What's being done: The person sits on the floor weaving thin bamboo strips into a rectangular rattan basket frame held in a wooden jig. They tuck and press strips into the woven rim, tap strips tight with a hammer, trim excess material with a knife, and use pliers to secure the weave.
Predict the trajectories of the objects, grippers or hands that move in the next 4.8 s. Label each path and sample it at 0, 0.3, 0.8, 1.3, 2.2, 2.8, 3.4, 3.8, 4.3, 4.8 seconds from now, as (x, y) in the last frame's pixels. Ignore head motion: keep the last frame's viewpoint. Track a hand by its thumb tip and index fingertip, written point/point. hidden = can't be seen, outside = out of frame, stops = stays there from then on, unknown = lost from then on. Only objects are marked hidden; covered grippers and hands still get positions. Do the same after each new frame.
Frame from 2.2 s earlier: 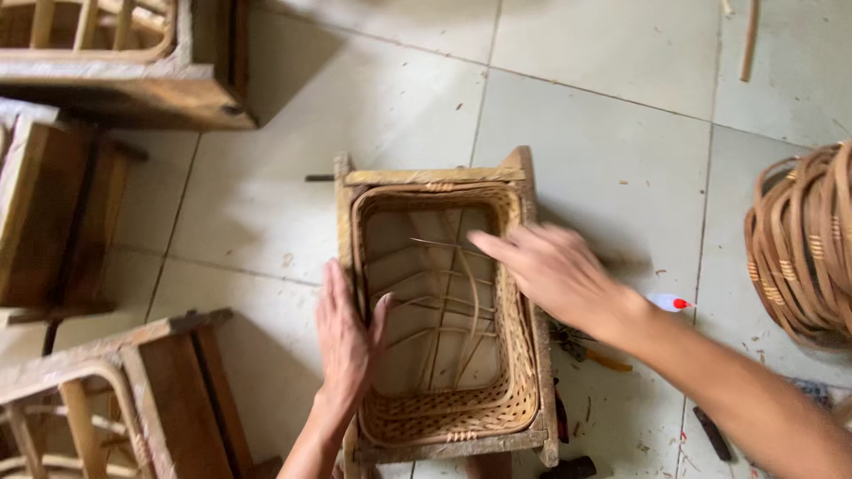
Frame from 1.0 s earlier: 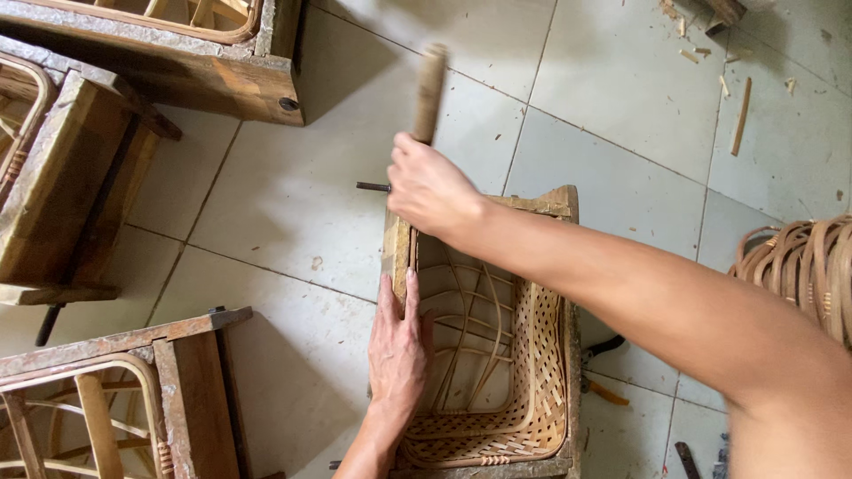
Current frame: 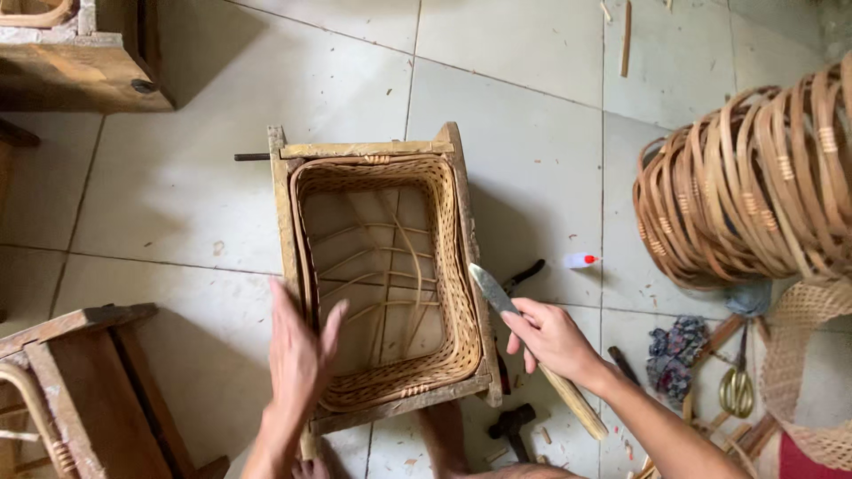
woven basket in wooden jig: (382, 282) (384, 270) (385, 266) (385, 273) (366, 263) stops
knife with wooden handle: (535, 346) (439, 289) (331, 151) (247, 103) hidden hidden (525, 348) stops
long thin rattan strip: hidden hidden hidden hidden outside outside (236, 470) (222, 466) outside outside
left hand: (341, 306)/(268, 276) (331, 327)/(265, 299) (332, 302)/(263, 279) (326, 307)/(271, 279) outside outside outside outside/(206, 474) outside outside
right hand: (507, 318)/(501, 323) (447, 293)/(414, 270) (315, 200)/(316, 180) (271, 155)/(286, 161) outside (407, 356)/(390, 335) (279, 469)/(248, 423) (246, 421)/(237, 423) (336, 343)/(330, 339) outside

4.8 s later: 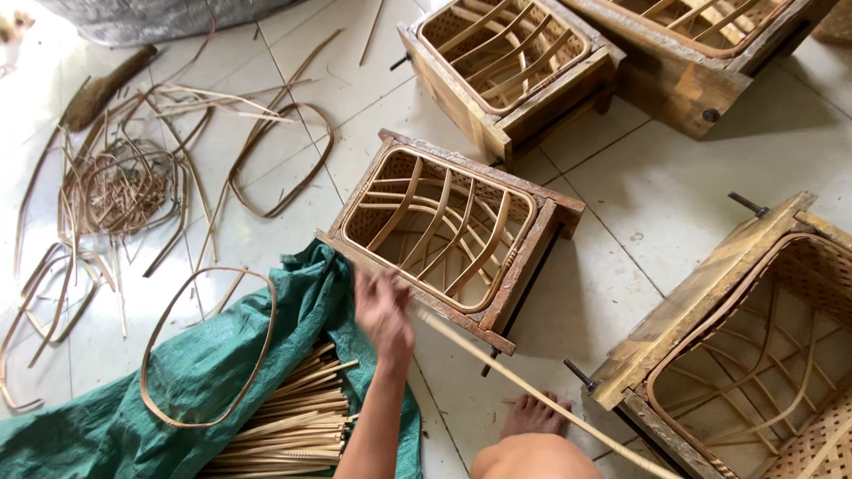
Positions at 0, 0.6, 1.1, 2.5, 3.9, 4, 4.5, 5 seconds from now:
long thin rattan strip: (532, 392) (715, 327) (548, 290) outside outside outside outside outside
left hand: (378, 274)/(363, 253) (710, 348)/(754, 334) (550, 363)/(544, 326) (710, 355)/(752, 316) outside outside outside outside
right hand: (516, 430)/(513, 416) (559, 437)/(555, 411) (757, 461)/(771, 436) outside outside outside outside outside

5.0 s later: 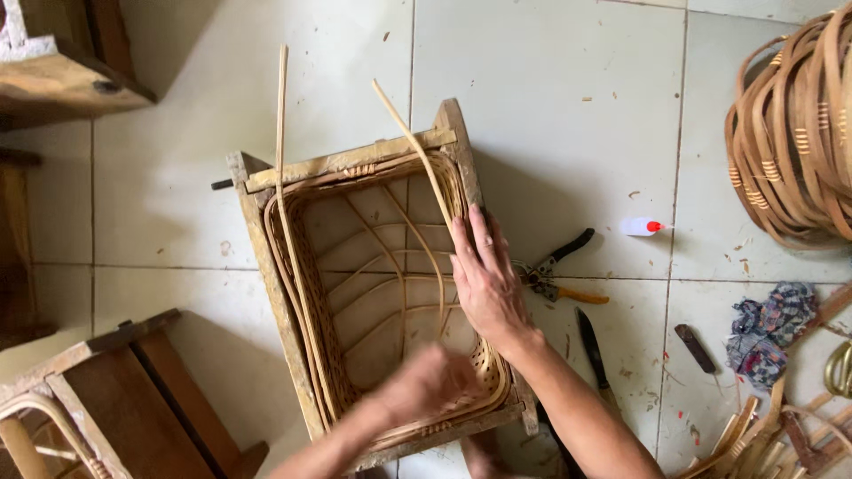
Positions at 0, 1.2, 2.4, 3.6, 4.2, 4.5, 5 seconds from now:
long thin rattan strip: (423, 426) (427, 422) (428, 419) (424, 413) stops
left hand: (470, 381)/(488, 384) (367, 196)/(376, 181) (402, 178)/(364, 129) (299, 268)/(270, 215) (298, 284)/(266, 229) (315, 347)/(268, 306) (301, 211)/(233, 197)
right hand: (456, 261)/(458, 220) (439, 196)/(475, 162) (420, 178)/(480, 107) (362, 311)/(344, 286) (332, 177)/(341, 178) (361, 186)/(364, 184) (323, 181)/(328, 183)

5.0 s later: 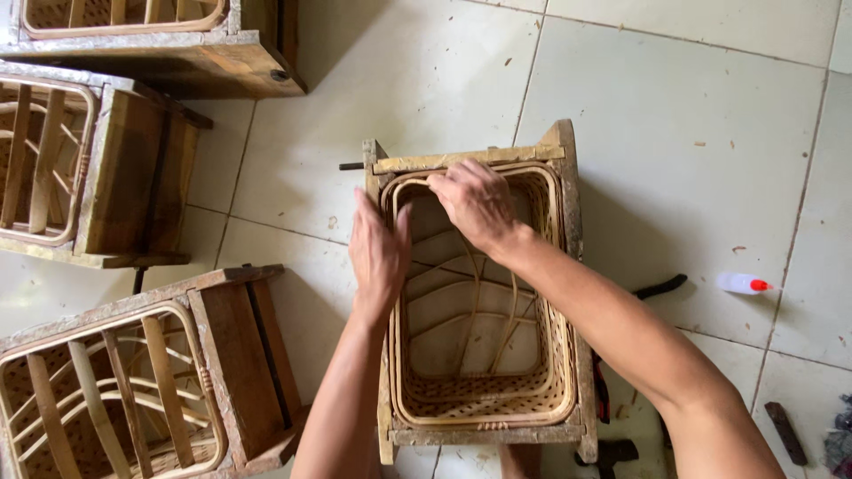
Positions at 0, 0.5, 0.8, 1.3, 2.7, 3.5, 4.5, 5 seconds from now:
woven basket in wooden jig: (479, 295) (479, 295) (479, 295) (477, 300) (465, 311) (466, 312) (460, 302) (461, 300)
long thin rattan strip: (485, 419) (484, 419) (486, 419) (485, 421) (498, 449) (496, 446) (486, 428) (479, 428)
pruning shears with orange and black handles: (655, 290) (655, 290) (655, 290) (655, 290) (655, 290) (717, 317) (472, 259) (465, 248)
left hand: (408, 209)/(355, 186) (396, 205)/(361, 185) (398, 208)/(362, 186) (392, 208)/(367, 191) (433, 200)/(439, 196) (437, 197)/(440, 194) (435, 203)/(441, 190) (430, 208)/(444, 186)
right hand: (432, 186)/(436, 189) (422, 179)/(412, 169) (420, 189)/(410, 180) (498, 185)/(497, 174) (652, 312)/(655, 270) (693, 334)/(693, 337) (460, 291)/(469, 284) (458, 280)/(465, 247)

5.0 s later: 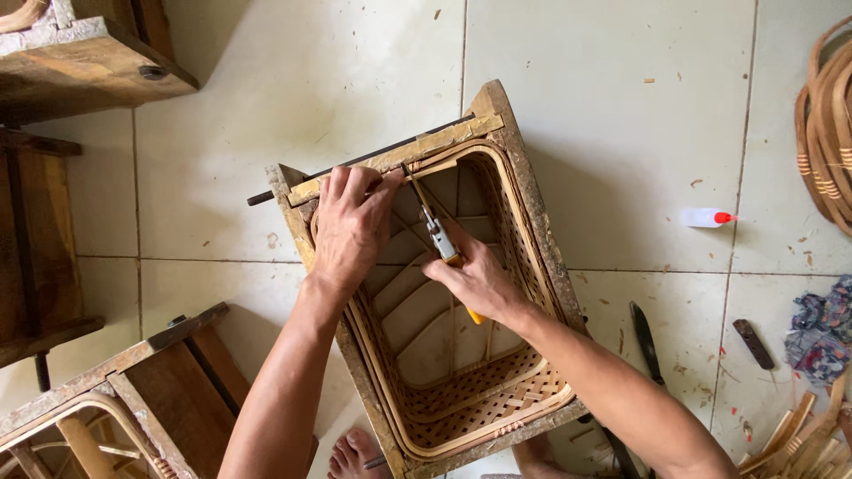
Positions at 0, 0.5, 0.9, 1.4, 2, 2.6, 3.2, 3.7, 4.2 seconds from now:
long thin rattan strip: (493, 426) (489, 422) (491, 422) (501, 429) (506, 419) (509, 414) (509, 415) (506, 416) (495, 422)
pruning shears with orange and black handles: (442, 242) (441, 232) (440, 229) (631, 190) (639, 229) stops
left hand: (386, 198)/(398, 170) (385, 198)/(398, 166) (382, 193)/(393, 163) (373, 207)/(410, 164) (409, 192)/(408, 175) (407, 208)/(410, 186) (404, 211)/(409, 195) (413, 203)/(406, 193) (406, 192)/(405, 191)
right hand: (432, 269)/(431, 230) (430, 255)/(432, 225) (433, 251)/(441, 248) (612, 209)/(642, 194) (437, 194)/(431, 203) (421, 181)/(420, 175) (420, 188)/(423, 183) (437, 196)/(435, 191) (485, 182)/(506, 168)

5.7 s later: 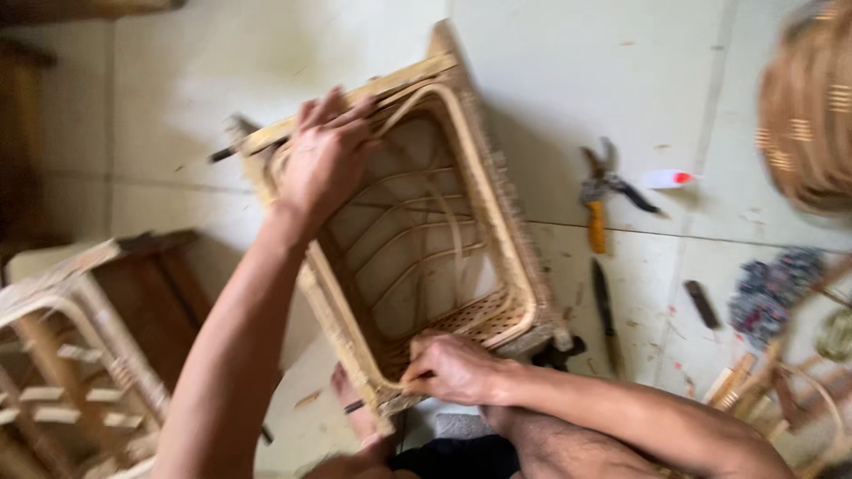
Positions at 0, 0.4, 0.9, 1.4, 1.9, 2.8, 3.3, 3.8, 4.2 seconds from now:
long thin rattan strip: (466, 351) (456, 365) (458, 354) (461, 352) (462, 359) (462, 367) (467, 353) (463, 361) (463, 358)
dark hammer: (559, 355) (559, 355) (624, 373) (482, 398) (550, 379) (536, 310) (431, 355) (536, 194) (470, 98)
right hand: (407, 395)/(405, 384) (590, 340)/(597, 326) (613, 388)/(614, 373) (482, 421)/(470, 379) (558, 393)/(551, 353) (542, 322)/(542, 306) (440, 368)/(434, 343) (528, 204)/(513, 188) (468, 113)/(457, 84)

